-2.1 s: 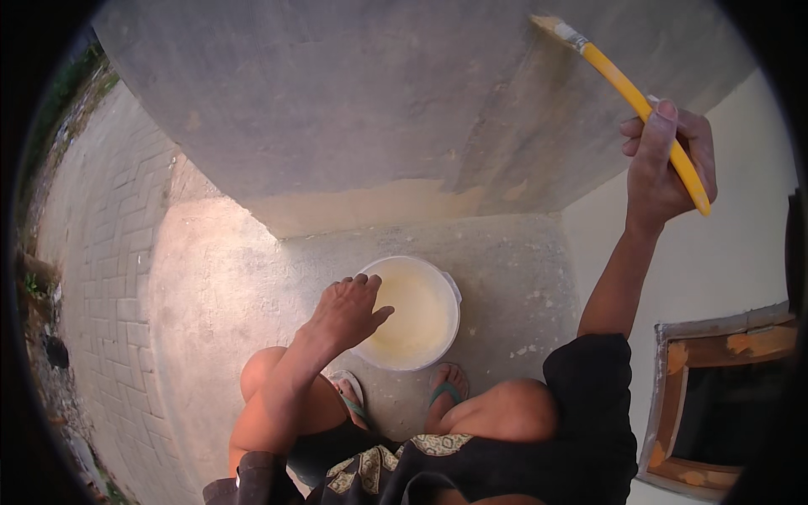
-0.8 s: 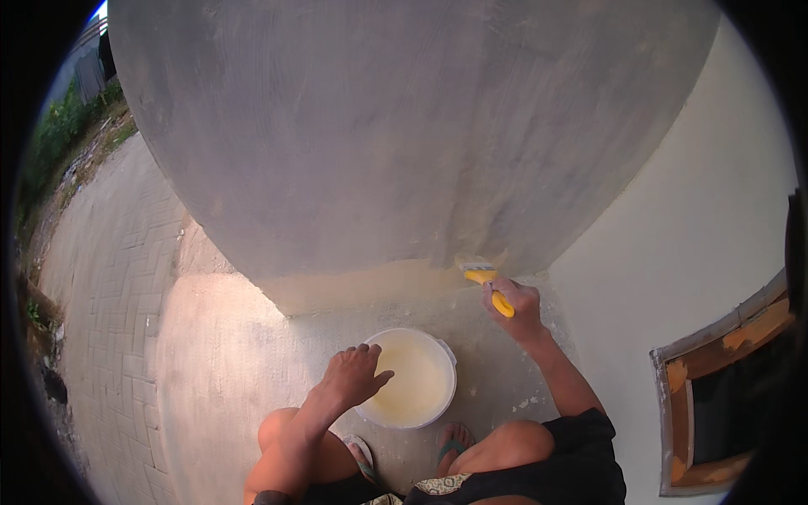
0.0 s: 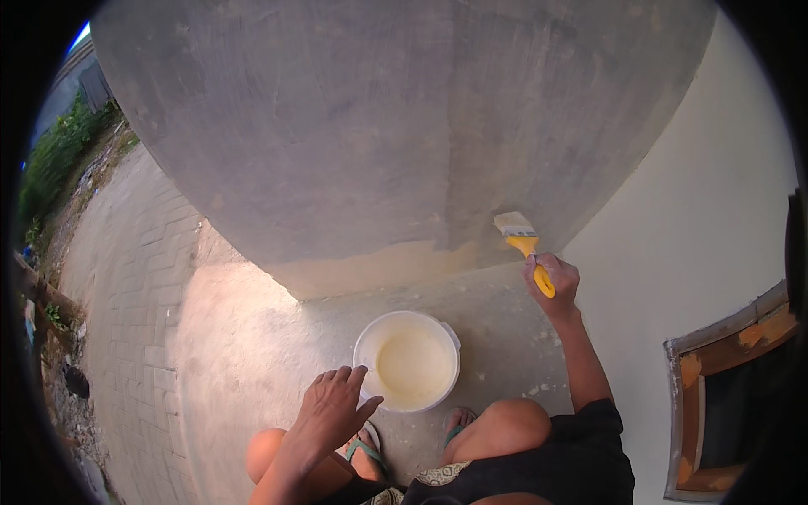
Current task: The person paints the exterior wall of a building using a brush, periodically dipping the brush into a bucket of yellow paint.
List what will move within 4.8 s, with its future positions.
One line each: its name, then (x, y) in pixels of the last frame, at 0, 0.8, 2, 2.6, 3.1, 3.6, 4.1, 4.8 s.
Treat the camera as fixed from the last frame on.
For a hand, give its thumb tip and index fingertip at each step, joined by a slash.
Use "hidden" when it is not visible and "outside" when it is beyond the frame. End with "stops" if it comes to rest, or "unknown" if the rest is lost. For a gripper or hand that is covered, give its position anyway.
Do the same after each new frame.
yellow-handled paintbrush: (528, 249) (547, 226) (670, 14) (683, 24) (515, 184) outside outside outside
left hand: (380, 398)/(363, 369) (398, 372)/(383, 351) (384, 365)/(373, 342) (383, 364)/(372, 342) (386, 364)/(373, 343) stops
right hand: (531, 251)/(538, 252) (548, 244)/(555, 242) (671, 20)/(672, 37) (690, 28)/(686, 35) (530, 164)/(537, 181) outside outside outside

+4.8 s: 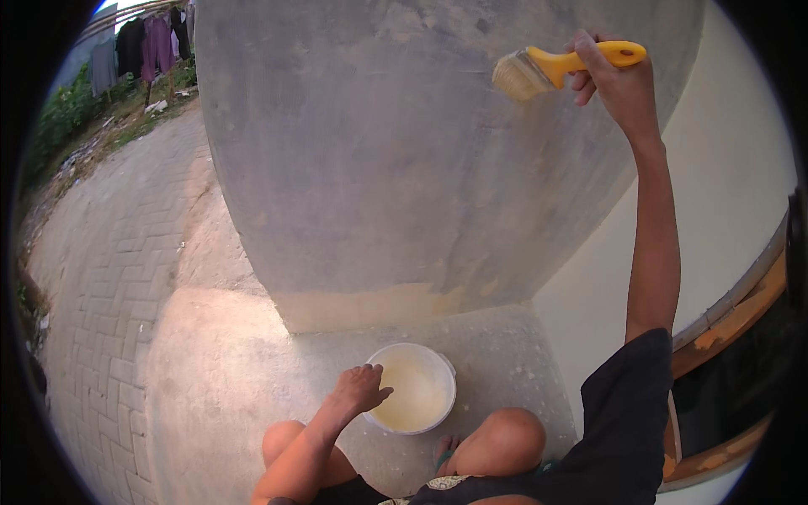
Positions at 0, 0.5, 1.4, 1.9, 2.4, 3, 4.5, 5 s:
yellow-handled paintbrush: (561, 63) (540, 166) (485, 237) (479, 220) (478, 233) (473, 245) (422, 408) (418, 394)
left hand: (392, 390)/(375, 376) (393, 389)/(375, 373) (392, 391)/(377, 374) (385, 392)/(369, 375) (387, 392)/(370, 377) (384, 391)/(367, 374) (334, 320)/(335, 317) (345, 346)/(345, 338)
right hand: (563, 50)/(561, 66) (557, 154)/(563, 168) (494, 224)/(503, 236) (485, 248)/(487, 237) (488, 259)/(480, 249) (480, 279)/(476, 273) (425, 412)/(424, 408) (418, 392)/(426, 392)

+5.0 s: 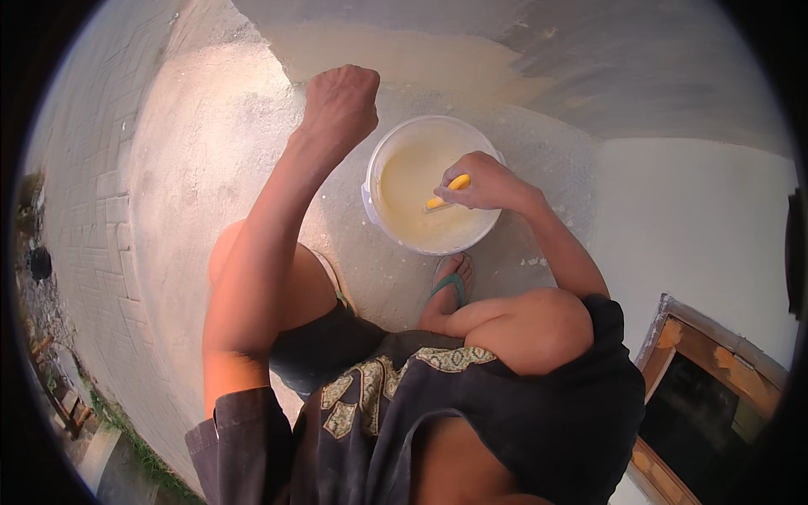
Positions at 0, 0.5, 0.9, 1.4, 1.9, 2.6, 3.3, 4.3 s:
yellow-handled paintbrush: (443, 196) (420, 216) (416, 174) (416, 211) (430, 183) (449, 206) (458, 197) (462, 191)
left hand: (358, 105)/(361, 94) (382, 119)/(368, 98) (386, 121)/(369, 100) (388, 121)/(368, 104) (381, 120)/(368, 111) (385, 117)/(371, 92) unknown
right hand: (444, 194)/(453, 196) (418, 221)/(429, 219) (416, 187)/(422, 180) (419, 220)/(429, 216) (431, 195)/(437, 188) (440, 207)/(458, 205) (445, 187)/(465, 178) (463, 179)/(475, 181)

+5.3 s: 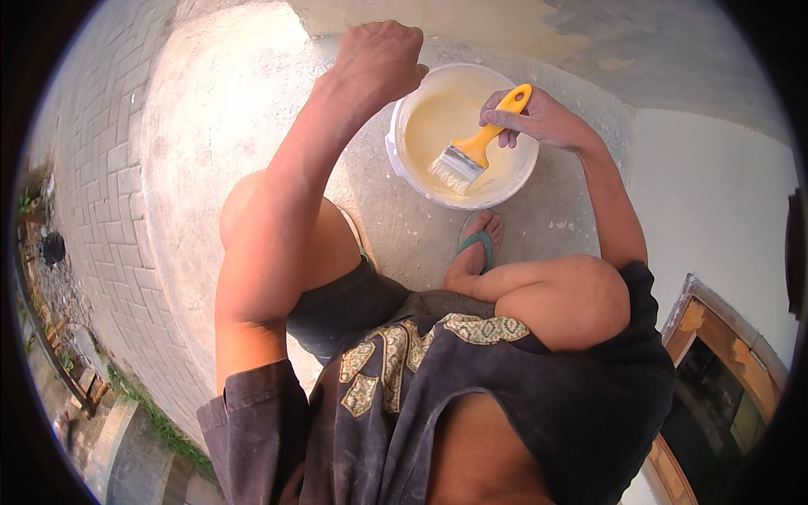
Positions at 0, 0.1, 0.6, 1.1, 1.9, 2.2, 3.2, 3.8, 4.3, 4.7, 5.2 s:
yellow-handled paintbrush: (480, 140) (486, 150) (516, 134) (537, 110) (558, 15) outside hidden hidden outside hidden hidden
left hand: (419, 71)/(405, 50) (411, 75)/(402, 65) (407, 73)/(414, 68) (402, 66)/(404, 65) (424, 70)/(409, 64) (425, 74)/(410, 65) (437, 81)/(421, 67) (438, 88)/(424, 74) (446, 87)/(432, 70) (455, 91)/(440, 74) (447, 94)/(432, 76)
right hand: (486, 121)/(486, 127) (490, 128)/(491, 134) (543, 148)/(539, 136) (567, 133)/(561, 117) (589, 42)/(576, 23) (657, 0)/outside unknown

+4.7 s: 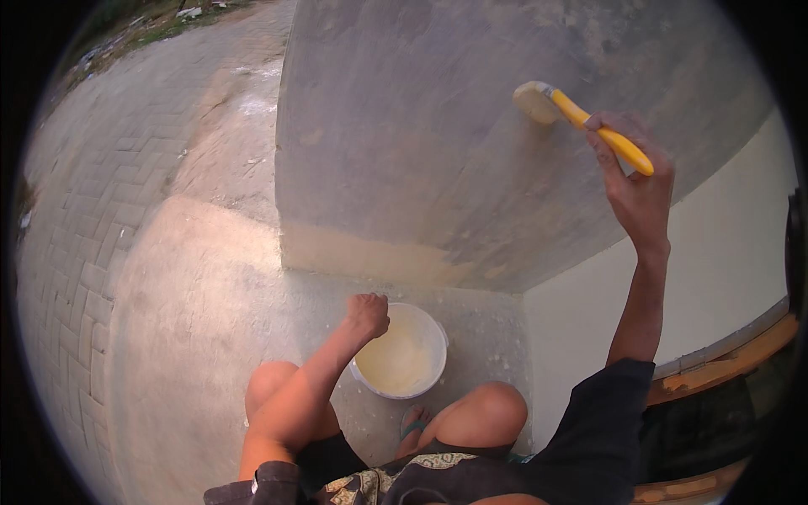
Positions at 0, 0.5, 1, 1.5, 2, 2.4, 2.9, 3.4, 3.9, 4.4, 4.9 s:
yellow-handled paintbrush: (576, 115) (508, 214) (465, 244) (432, 266) (496, 217) (482, 222) (458, 269) (456, 283) (450, 287) (445, 255) (437, 248)
right hand: (596, 135)/(593, 119) (522, 236)/(516, 221) (662, 71)/(669, 59) (442, 279)/(434, 269) (503, 238)/(501, 226) (492, 238)/(485, 226) (462, 279)/(456, 273) (460, 291)/(455, 285) (455, 296)/(450, 290) (461, 268)/(455, 260) (449, 262)/(438, 251)

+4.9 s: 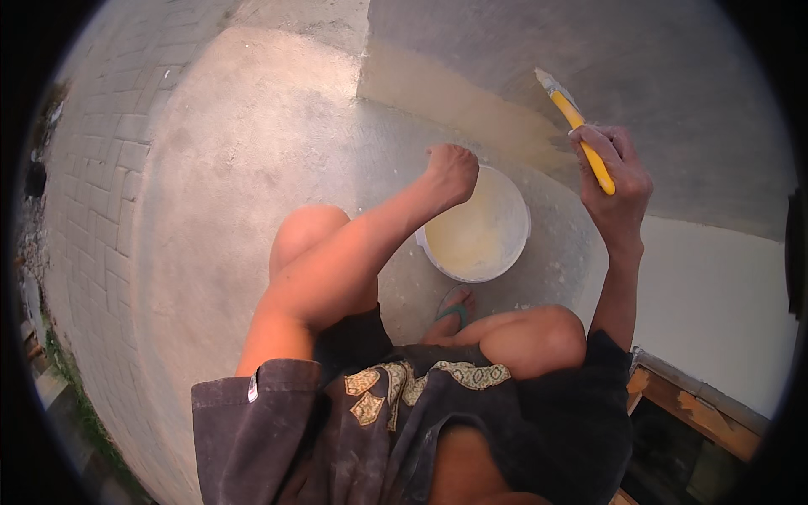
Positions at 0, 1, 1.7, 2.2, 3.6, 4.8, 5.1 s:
yellow-handled paintbrush: (574, 121) (550, 118) hidden hidden (580, 115) (499, 99) (541, 89)
left hand: (459, 178)/(456, 170) (470, 176)/(470, 174) (466, 181)/(464, 175) (467, 185)/(461, 175) (467, 182)/(466, 177) (466, 197)/(465, 192) (456, 190)/(453, 193)
right hand: (581, 144)/(578, 125) (558, 151)/(547, 133) unknown

